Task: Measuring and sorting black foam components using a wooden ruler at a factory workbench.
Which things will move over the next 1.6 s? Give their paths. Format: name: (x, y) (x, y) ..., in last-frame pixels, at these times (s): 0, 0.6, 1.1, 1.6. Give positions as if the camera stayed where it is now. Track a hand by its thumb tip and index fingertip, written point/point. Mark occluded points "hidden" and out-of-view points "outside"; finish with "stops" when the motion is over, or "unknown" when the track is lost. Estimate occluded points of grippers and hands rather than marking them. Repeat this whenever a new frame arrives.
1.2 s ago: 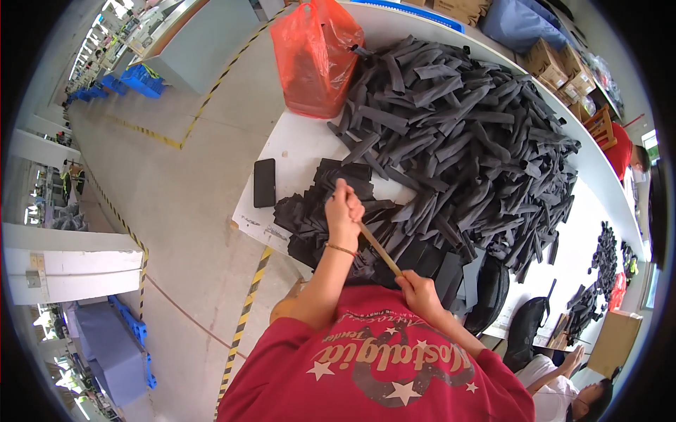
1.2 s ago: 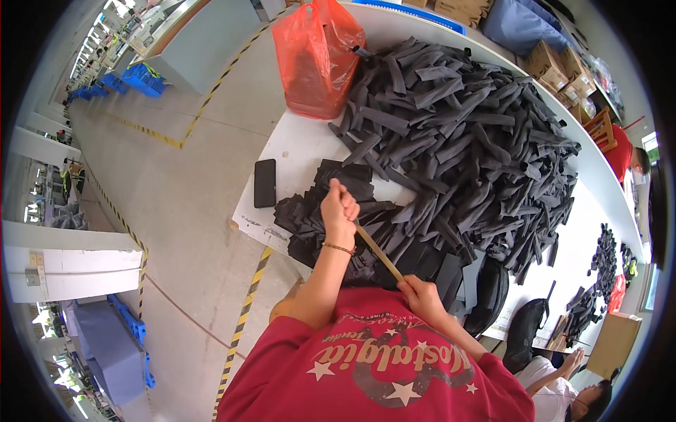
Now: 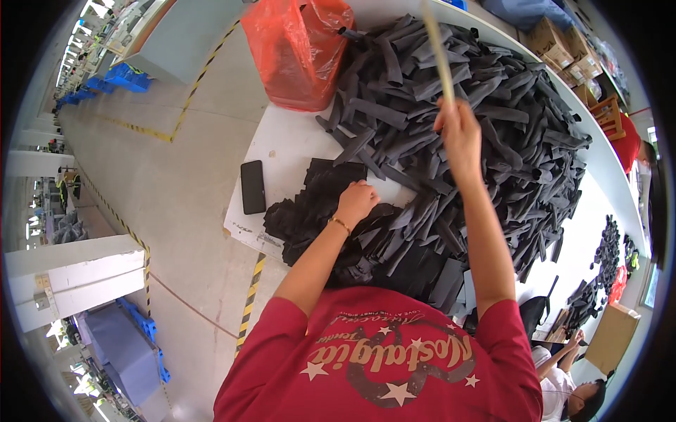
wooden ruler: (439, 58) (425, 222) (423, 225) (425, 228)
right hand: (445, 108)/(442, 112) (459, 243)/(458, 238) (457, 244)/(457, 239) (463, 247)/(462, 241)

